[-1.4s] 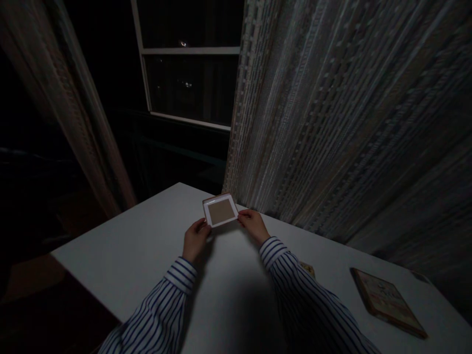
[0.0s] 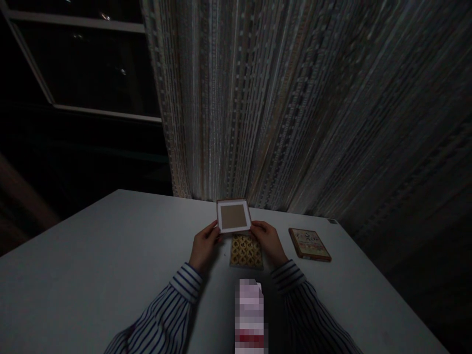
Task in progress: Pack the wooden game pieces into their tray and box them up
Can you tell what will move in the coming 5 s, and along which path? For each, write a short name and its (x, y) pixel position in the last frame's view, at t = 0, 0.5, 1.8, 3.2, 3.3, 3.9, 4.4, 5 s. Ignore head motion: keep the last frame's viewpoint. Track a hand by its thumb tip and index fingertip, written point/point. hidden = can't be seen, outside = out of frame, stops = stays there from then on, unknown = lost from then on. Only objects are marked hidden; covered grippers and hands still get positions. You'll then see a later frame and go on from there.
printed Chinese chess box lid: (234, 216) (244, 214) stops
left hand: (220, 228)/(219, 221) (233, 222)/(230, 217) (232, 200)/(233, 201) (229, 201)/(229, 207) (230, 202)/(229, 208) (226, 205)/(228, 207) (228, 206)/(228, 207) (231, 206)/(231, 206)
right hand: (249, 226)/(250, 224) (259, 222)/(257, 220) (259, 223)/(254, 219) (262, 219)/(257, 214) (262, 219)/(256, 214) (261, 217)/(256, 212) (269, 213)/(263, 207) (266, 212)/(262, 210)

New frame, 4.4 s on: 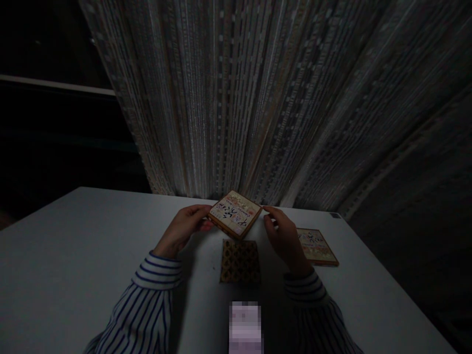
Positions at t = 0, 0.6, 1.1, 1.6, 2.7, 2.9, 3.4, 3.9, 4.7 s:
printed Chinese chess box lid: (235, 213) (238, 217) (238, 218) (237, 220) (240, 226) (244, 218) (242, 217) (241, 223) (241, 222)
left hand: (213, 210)/(215, 210) (218, 212)/(219, 209) (219, 212)/(220, 208) (221, 209)/(220, 206) (227, 215)/(223, 204) (231, 222)/(229, 212) (227, 221)/(228, 214) (227, 220)/(230, 214) (224, 210)/(219, 202)
right hand: (267, 217)/(260, 208) (264, 216)/(258, 211) (262, 217)/(257, 213) (260, 225)/(257, 222) (261, 220)/(260, 211) (264, 215)/(266, 208) (263, 219)/(265, 213) (260, 219)/(258, 213) (259, 221)/(257, 216)

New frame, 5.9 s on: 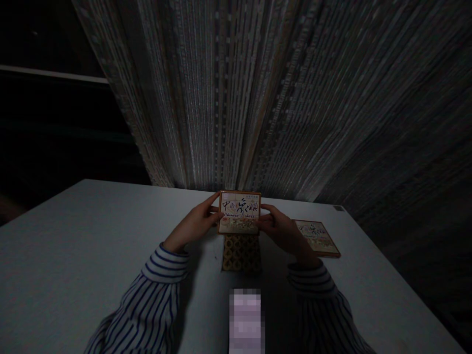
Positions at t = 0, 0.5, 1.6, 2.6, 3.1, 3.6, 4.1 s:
printed Chinese chess box lid: (240, 212) (241, 214) (244, 240) (244, 239) (243, 242) stops
left hand: (224, 213)/(222, 192) (228, 219)/(224, 193) (230, 266)/(226, 233) (228, 266)/(221, 237) (226, 267)/(223, 240) stops
right hand: (256, 222)/(255, 208) (258, 226)/(257, 209) (273, 253)/(264, 239) (259, 267)/(262, 241) (258, 269)/(258, 246) stops

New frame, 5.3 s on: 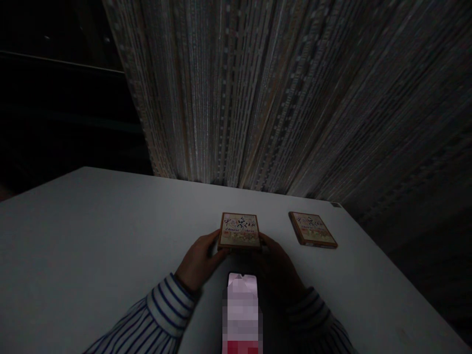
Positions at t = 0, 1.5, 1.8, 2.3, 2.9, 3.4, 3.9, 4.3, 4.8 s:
left hand: (227, 249)/(229, 229) (225, 253)/(226, 234) (225, 255)/(226, 237) (225, 254)/(226, 238) (225, 254)/(227, 240) (225, 250)/(228, 240) (231, 236)/(232, 224) stops
right hand: (255, 252)/(251, 234) (255, 255)/(249, 240) (255, 256)/(250, 242) (256, 258)/(251, 246) (254, 259)/(251, 245) (256, 252)/(252, 249) (252, 240)/(246, 227) (245, 235)/(240, 223) (245, 236)/(241, 223)

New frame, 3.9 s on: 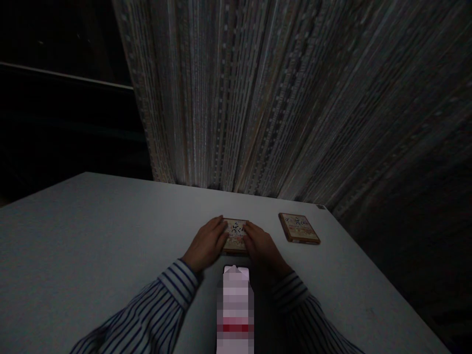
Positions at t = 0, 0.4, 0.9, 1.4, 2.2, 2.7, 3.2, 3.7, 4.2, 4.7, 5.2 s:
right hand: (245, 237)/(240, 226) (239, 233)/(235, 223) (239, 234)/(236, 223) (248, 235)/(245, 226) (250, 236)/(247, 231) (251, 237)/(248, 231) (251, 237)/(248, 230) (252, 234)/(249, 228) (253, 230)/(252, 228) (255, 231)/(253, 230) (259, 232)/(254, 231)

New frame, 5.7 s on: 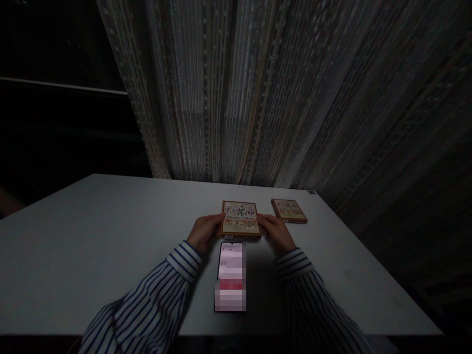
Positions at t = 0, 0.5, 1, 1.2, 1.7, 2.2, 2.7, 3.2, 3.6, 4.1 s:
printed Chinese chess box lid: (240, 219) (253, 224) (264, 229) (268, 231) (279, 236) (288, 240) (299, 245) (305, 245) (307, 245) (309, 246)
left hand: (225, 214)/(231, 216) (238, 217)/(237, 223) (250, 222)/(247, 230) (255, 225)/(252, 233) (265, 231)/(262, 241) (269, 234)/(271, 246) (279, 239)/(281, 250) (284, 239)/(285, 247) (287, 239)/(285, 242) (289, 239)/(289, 246)
right hand: (257, 218)/(254, 218) (270, 223)/(265, 221) (282, 228)/(277, 228) (285, 229)/(281, 229) (297, 233)/(290, 233) (305, 237)/(299, 238) (316, 242)/(309, 242) (320, 242)/(317, 242) (322, 243)/(319, 245) (323, 243)/(321, 245)

